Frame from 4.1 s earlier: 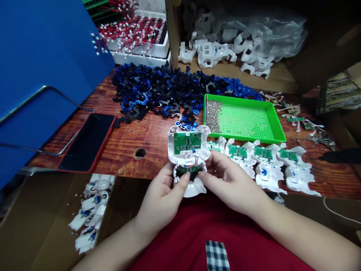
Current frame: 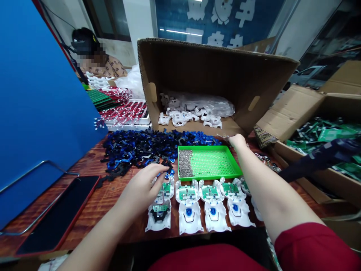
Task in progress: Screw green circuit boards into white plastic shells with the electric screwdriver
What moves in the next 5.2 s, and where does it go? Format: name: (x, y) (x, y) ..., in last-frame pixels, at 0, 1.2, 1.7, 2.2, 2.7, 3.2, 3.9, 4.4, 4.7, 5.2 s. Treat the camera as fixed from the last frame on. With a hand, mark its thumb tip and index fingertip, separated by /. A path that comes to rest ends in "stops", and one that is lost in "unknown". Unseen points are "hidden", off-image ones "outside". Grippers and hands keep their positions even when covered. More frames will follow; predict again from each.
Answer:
small green circuit board with wires: (225, 138) (196, 200) (202, 211) (201, 216) (200, 220) (203, 213) (204, 207) (201, 203) (205, 203) (210, 198)
black plastic bracket: hidden hidden hidden hidden hidden hidden (121, 172) (135, 184) (135, 187) (135, 189)
left hand: (164, 175)/(169, 171) (191, 209)/(192, 199) (190, 221)/(196, 206) (189, 225)/(201, 205) (186, 224)/(200, 215) (153, 196)/(157, 187) (126, 175)/(122, 172) (127, 183)/(130, 177) (136, 183)/(127, 182) (141, 193)/(135, 186)
right hand: (225, 136)/(227, 135) (207, 207)/(207, 194) (212, 215)/(207, 206) (211, 222)/(207, 211) (210, 223)/(206, 218) (219, 221)/(206, 214) (215, 218)/(210, 209) (209, 213)/(205, 203) (212, 213)/(208, 203) (218, 210)/(215, 198)

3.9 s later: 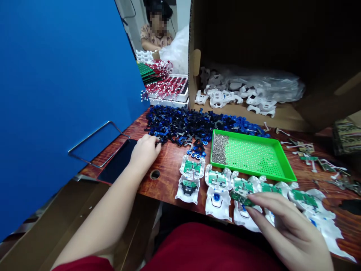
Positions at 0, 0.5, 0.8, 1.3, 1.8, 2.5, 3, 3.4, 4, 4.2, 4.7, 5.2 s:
small green circuit board with wires: (241, 199) (237, 193) (242, 194) (251, 192) (235, 197) (240, 197) (233, 202) (231, 202) (226, 194) (225, 194) (224, 191) (219, 174)
black plastic bracket: (159, 141) (169, 154) (169, 157) (171, 158) (192, 176) (235, 212) (231, 210) (229, 209) (224, 203) (225, 203) (225, 200) (220, 180)
left hand: (162, 144)/(159, 141) (163, 151)/(166, 147) (170, 153)/(162, 150) (175, 163)/(170, 155) outside (235, 212)/(231, 201) (233, 212)/(227, 201) (229, 208)/(224, 200) (222, 196)/(220, 194) (222, 196)/(219, 192) (222, 196)/(219, 192) (222, 219)/(211, 177)
right hand: (253, 215)/(250, 203) (246, 206)/(245, 195) (249, 208)/(247, 196) (259, 208)/(260, 195) (242, 210)/(242, 196) (246, 212)/(252, 199) (243, 216)/(240, 202) (243, 215)/(236, 205) (238, 216)/(231, 194) (235, 215)/(232, 192) (232, 211)/(230, 192) (225, 185)/(223, 171)

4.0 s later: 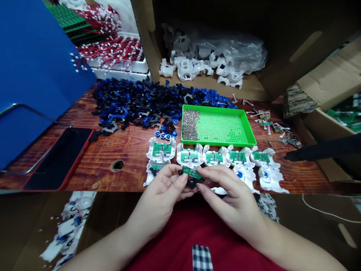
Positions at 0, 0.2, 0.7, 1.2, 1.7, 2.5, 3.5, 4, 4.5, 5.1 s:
small green circuit board with wires: (192, 173) (191, 173) (191, 170) (188, 153) (191, 171) (191, 160) (190, 175) (190, 174) (188, 170) (188, 171)
black plastic bracket: (191, 182) (192, 182) (192, 179) (190, 159) (191, 178) (192, 167) (192, 180) (192, 179) (187, 176) (192, 181)
left hand: (188, 176)/(187, 174) (188, 176)/(185, 172) (189, 176)/(186, 172) (193, 196)/(179, 158) (193, 192)/(186, 162) (193, 196)/(171, 148) (193, 195)/(180, 165) (189, 176)/(181, 179) (179, 175)/(175, 166) (184, 185)/(189, 170)
right hand: (205, 191)/(197, 172) (202, 191)/(197, 170) (199, 188)/(197, 169) (194, 163)/(192, 149) (200, 184)/(194, 169) (199, 174)/(197, 160) (198, 183)/(193, 174) (199, 182)/(193, 173) (215, 184)/(213, 175) (203, 184)/(200, 182)

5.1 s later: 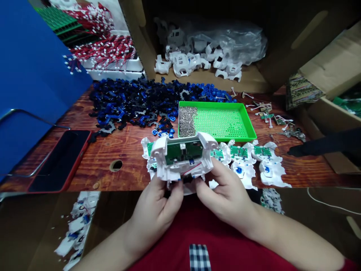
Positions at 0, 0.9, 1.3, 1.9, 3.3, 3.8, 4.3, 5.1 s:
small green circuit board with wires: (184, 169) (183, 170) (180, 170) (189, 177) (183, 178) hidden hidden hidden
left hand: (180, 183)/(184, 168) (182, 178)/(179, 160) (180, 173)/(177, 154) (185, 185)/(186, 162) (185, 181)/(183, 163) (182, 184)/(181, 172) (180, 183)/(182, 170) (177, 188)/(180, 170)
right hand: (198, 182)/(196, 179) (194, 181)/(189, 168) (191, 182)/(186, 171) (200, 182)/(196, 180) (194, 194)/(192, 187) (200, 197)/(195, 188) (199, 192)/(205, 163) (202, 192)/(187, 182)

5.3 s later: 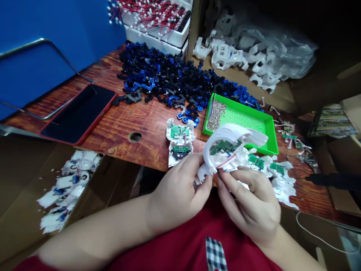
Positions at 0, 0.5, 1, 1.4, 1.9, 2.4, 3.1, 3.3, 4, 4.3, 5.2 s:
white plastic shell with green circuit board: (227, 152) (219, 150) (216, 153) (218, 151) (234, 155) (232, 151) (218, 150) (215, 151) (204, 156) (215, 150) (215, 150)
small green circuit board with wires: hidden (208, 164) (204, 164) (208, 162) (215, 162) (222, 163) (215, 159) (211, 159) (200, 162) stops
black plastic bracket: hidden (211, 172) (206, 173) (209, 170) (215, 169) (222, 169) (216, 166) (210, 164) (199, 168) stops
left hand: (209, 176)/(215, 162) (213, 169)/(214, 150) (211, 168)/(210, 150) (211, 164)/(211, 148) (213, 178)/(220, 152) (214, 183)/(214, 154) (181, 167)/(181, 154) (179, 166)/(179, 157) (174, 170)/(179, 147) (180, 114)/(181, 113) unknown
right hand: (223, 187)/(221, 173) (221, 184)/(222, 170) (217, 182)/(216, 167) (231, 182)/(235, 162) (228, 175)/(223, 166) (230, 165)/(226, 162) (228, 162)/(233, 151) (225, 160)/(224, 154) (217, 157)/(215, 152) (267, 129)/(268, 128) (261, 93)/(262, 94)

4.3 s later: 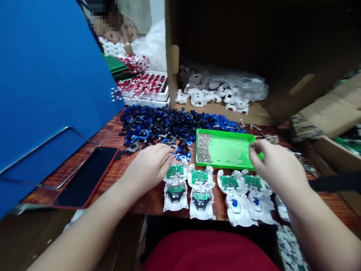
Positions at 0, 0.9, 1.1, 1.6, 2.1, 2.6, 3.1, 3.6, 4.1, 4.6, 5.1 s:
small green circuit board with wires: hidden (241, 121) (236, 114) (231, 193) (235, 197) (241, 205) (240, 208) (244, 192) (236, 188) (230, 194) (229, 197)
black plastic bracket: hidden hidden (193, 154) (214, 178) (217, 195) (221, 189) (219, 195) (218, 201) (226, 201) (227, 201) (226, 204)
right hand: (249, 153)/(251, 150) (237, 120)/(239, 119) (235, 117)/(236, 115) (237, 199)/(232, 187) (242, 202)/(241, 193) (246, 212)/(247, 202) (247, 213)/(244, 204) (252, 199)/(254, 188) (243, 200)/(245, 187) (238, 204)/(236, 193) (237, 207)/(233, 201)

